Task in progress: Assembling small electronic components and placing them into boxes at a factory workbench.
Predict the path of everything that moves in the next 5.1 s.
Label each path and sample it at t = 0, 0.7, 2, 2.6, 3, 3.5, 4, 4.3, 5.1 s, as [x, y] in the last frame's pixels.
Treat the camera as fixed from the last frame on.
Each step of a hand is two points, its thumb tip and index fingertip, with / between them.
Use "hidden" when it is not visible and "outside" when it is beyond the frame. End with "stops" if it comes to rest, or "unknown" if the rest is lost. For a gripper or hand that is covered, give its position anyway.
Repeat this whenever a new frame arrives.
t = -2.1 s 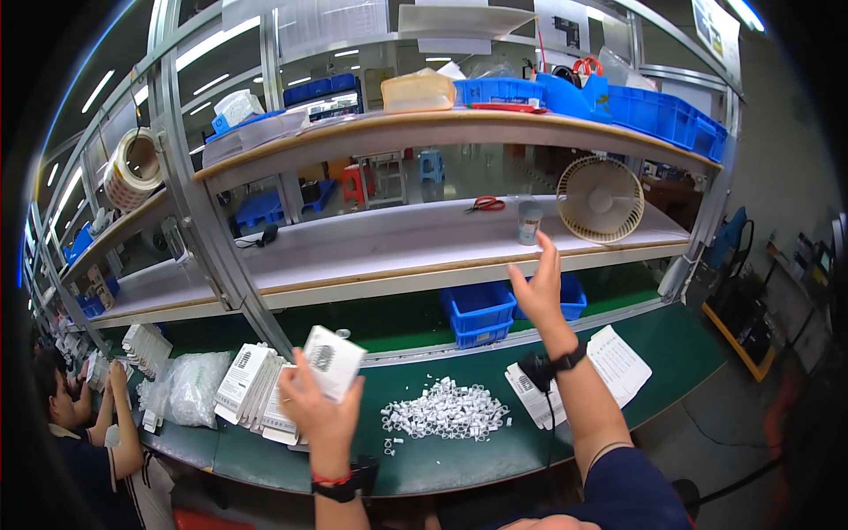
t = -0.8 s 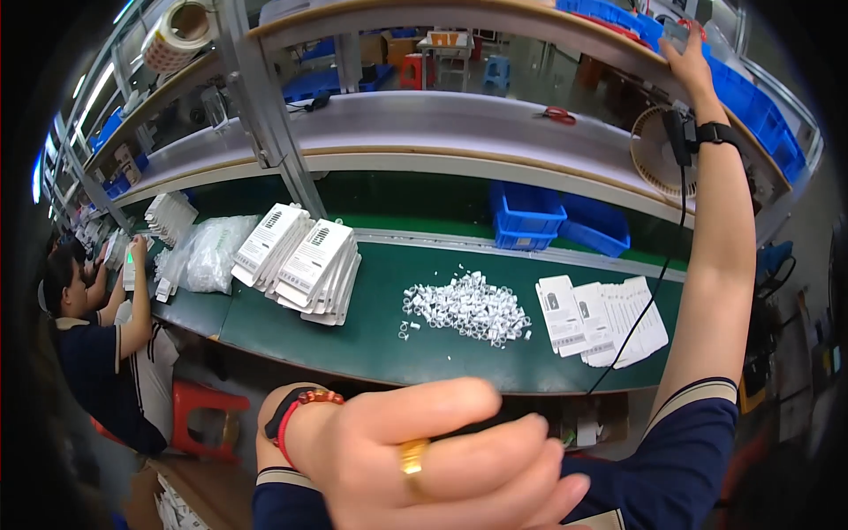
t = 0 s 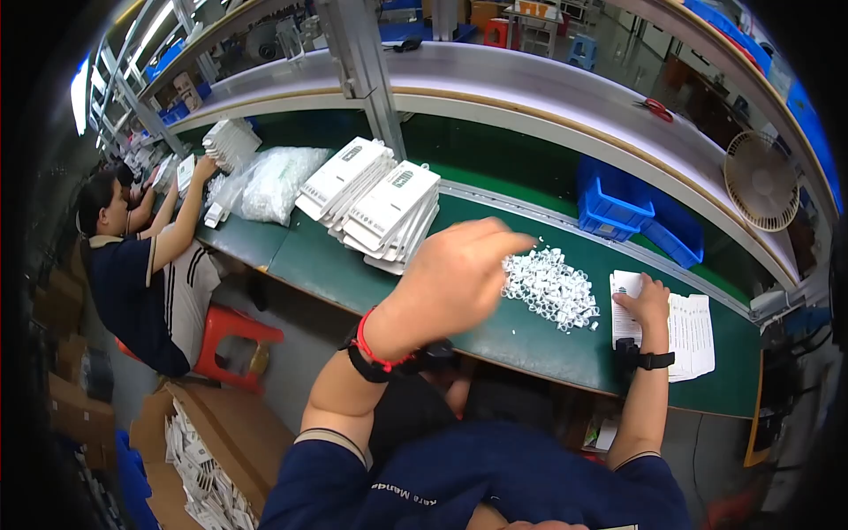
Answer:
white battery box with green logo: [625, 309] [641, 284] [541, 278] [534, 251] [546, 267] [543, 260] [529, 279] [525, 275] [542, 276]
left hand: [502, 271]/[520, 255] [478, 281]/[472, 276] [558, 241]/[554, 241] [541, 235]/[540, 235] [541, 237]/[539, 237] [537, 230]/[536, 232] [545, 235]/[541, 240] [546, 231]/[543, 235] [563, 255]/[560, 237]
right hand: [619, 301]/[646, 274] [650, 260]/[651, 252] [566, 241]/[567, 246] [556, 243]/[566, 216] [551, 253]/[545, 243] [548, 248]/[544, 234] [555, 253]/[551, 251] [561, 244]/[554, 241] [580, 242]/[588, 235]

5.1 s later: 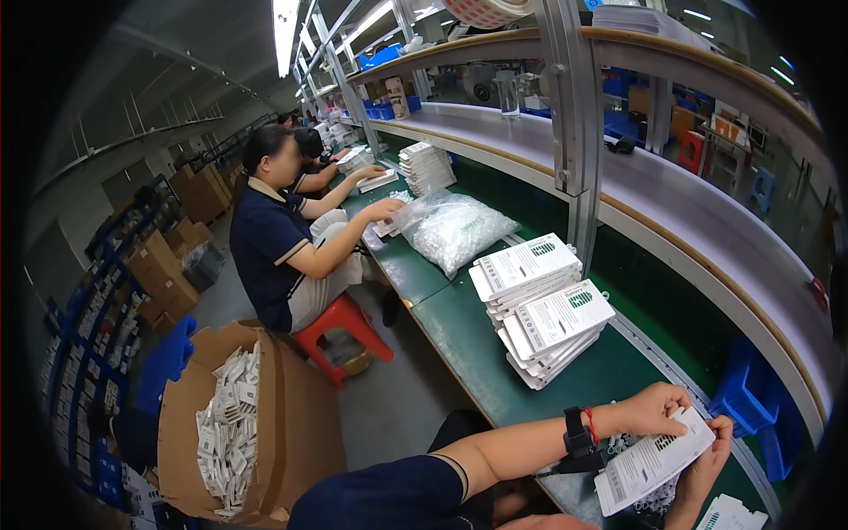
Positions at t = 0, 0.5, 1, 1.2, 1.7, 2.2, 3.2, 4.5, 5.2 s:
white battery box with green logo: [653, 460] [661, 407] [666, 411] [663, 414] [655, 444] [657, 445] [689, 410] [664, 400] [659, 398]
left hand: [679, 436]/[686, 416] [674, 369]/[672, 360] [679, 369]/[701, 370] [675, 388]/[705, 385] [686, 429]/[692, 436] [688, 440]/[694, 436] [691, 397]/[692, 406] [663, 429]/[687, 375] [662, 428]/[687, 378]
right hand: [700, 429]/[710, 425] [684, 426]/[683, 416] [684, 426]/[678, 428] [678, 428]/[672, 433] [695, 431]/[709, 406] [697, 433]/[705, 420] [697, 425]/[676, 429] [682, 419]/[676, 417] [681, 420]/[691, 398]

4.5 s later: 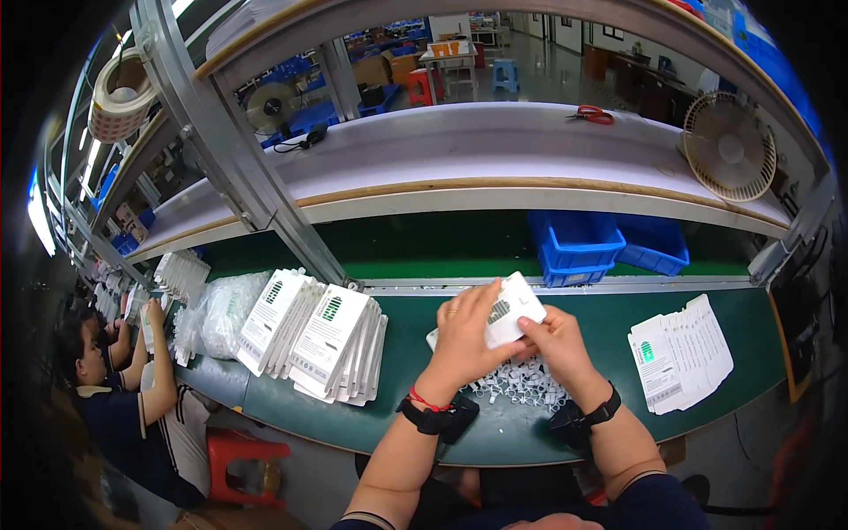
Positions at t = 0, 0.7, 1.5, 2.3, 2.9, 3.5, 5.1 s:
white battery box with green logo: [490, 318] [482, 322] [480, 327] [479, 325] [482, 328] [486, 321] [321, 320]
left hand: [513, 339]/[492, 283] [511, 340]/[493, 286] [508, 336]/[495, 286] [510, 337]/[502, 287] [517, 357]/[515, 293] [510, 350]/[489, 287] [494, 340]/[492, 318]
right hand: [522, 318]/[516, 320] [520, 322]/[514, 296] [520, 326]/[517, 289] [514, 336]/[508, 297] [528, 319]/[528, 314] [543, 306]/[541, 303] [637, 294]/[658, 289]

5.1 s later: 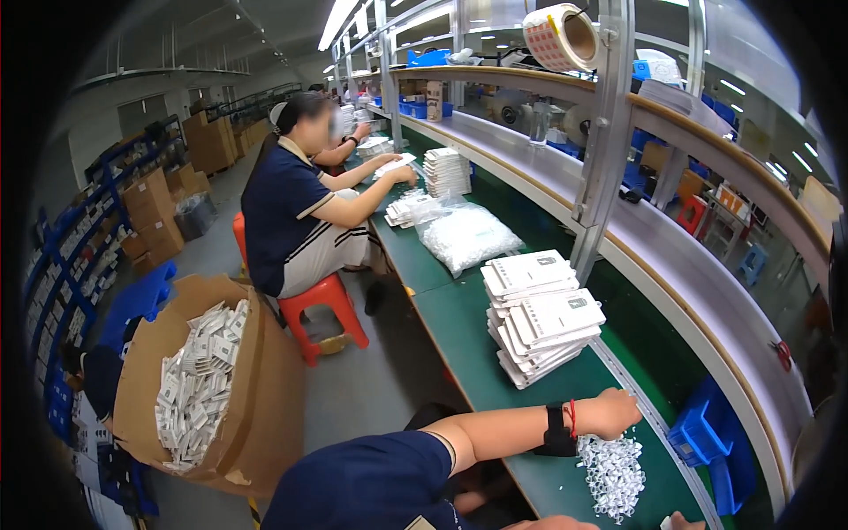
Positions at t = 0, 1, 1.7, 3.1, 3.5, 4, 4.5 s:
white battery box with green logo: hidden [654, 512] [682, 492] [619, 459] [621, 460] [611, 466] [611, 464]
left hand: [612, 435]/[625, 422] [613, 440]/[613, 443] [609, 450]/[610, 448] [634, 434]/[639, 430] [629, 441]/[634, 437] [627, 440]/[627, 436] [627, 430]/[624, 429]
right hand: [695, 499]/[706, 510] [656, 506]/[682, 501] [704, 493]/[714, 482] [624, 447]/[630, 440] [632, 451]/[635, 448] [624, 455]/[635, 442] [622, 454]/[627, 439]

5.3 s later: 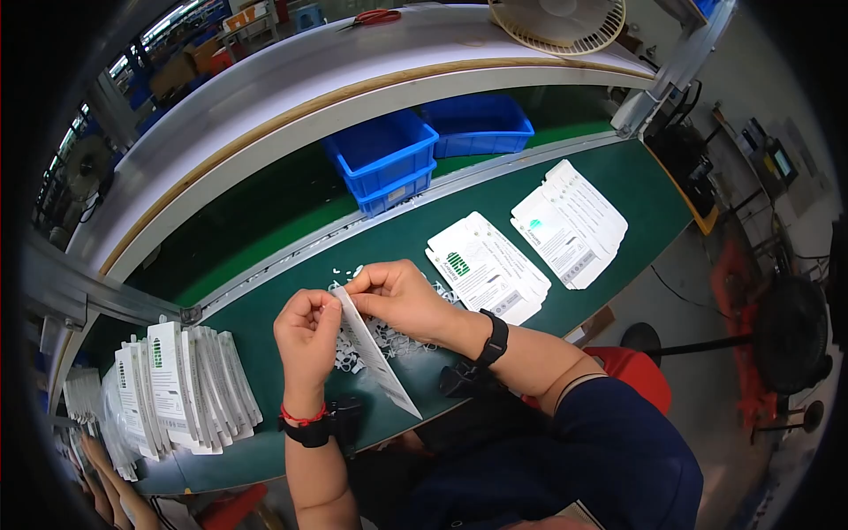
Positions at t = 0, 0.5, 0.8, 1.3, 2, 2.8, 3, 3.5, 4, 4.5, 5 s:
white battery box with green logo: [375, 351] [374, 341] [364, 334] [320, 319] [316, 331] [342, 293] [345, 282] [323, 297] [320, 303] [332, 306] [345, 285]
left hand: [331, 302]/[331, 307] [359, 314]/[340, 279] [350, 317]/[333, 283] [253, 331]/[281, 265] [255, 330]/[300, 269] [330, 304]/[338, 316] [331, 287]/[311, 262] [366, 304]/[302, 240] [363, 307]/[319, 245] [377, 323]/[351, 259] [366, 317]/[316, 258]
right hand: [347, 302]/[338, 300] [358, 292]/[361, 279] [360, 274]/[360, 267] [342, 321]/[335, 323] [339, 341]/[344, 340] [364, 275]/[361, 280] [390, 244]/[386, 247] [374, 265]/[359, 260] [372, 275]/[351, 242] [374, 276]/[370, 257] [390, 250]/[385, 245]

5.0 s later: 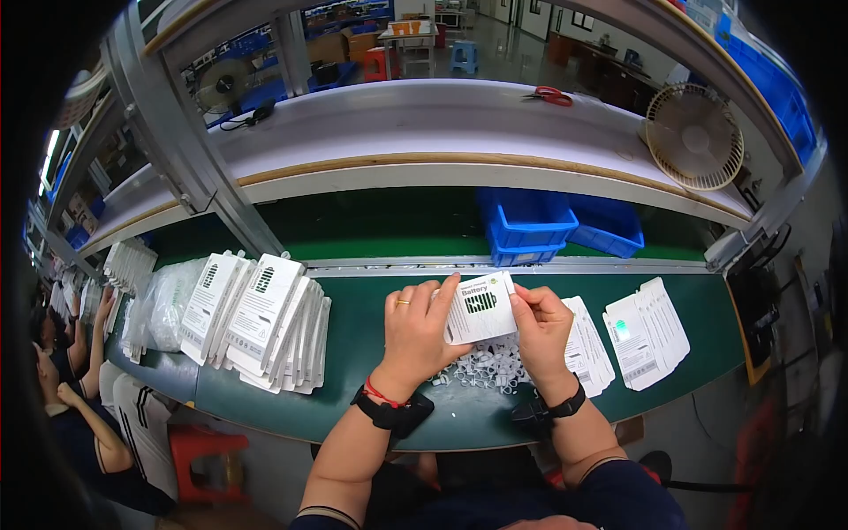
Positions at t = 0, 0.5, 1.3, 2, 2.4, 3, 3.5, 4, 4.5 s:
white battery box with green logo: [464, 311] [461, 312] [461, 313] [447, 300] [415, 298] [411, 297] [406, 300] stops
blue plastic bin: [527, 220] [527, 220] [527, 220] [527, 220] [527, 220] [529, 225] [599, 225] stops
left hand: [464, 345]/[454, 279] [460, 341]/[453, 278] [462, 342]/[454, 280] [458, 325]/[427, 269] [429, 328]/[391, 281] [430, 327]/[386, 283] [426, 329]/[382, 284] [426, 307]/[389, 269] [423, 303]/[394, 275]
right hand: [513, 299]/[510, 294] [511, 298]/[505, 293] [507, 305]/[503, 294] [471, 321]/[491, 271] [501, 291]/[510, 265] [551, 241]/[557, 220] [611, 239]/[617, 230] [522, 267]/[522, 249] [492, 251]/[512, 225]

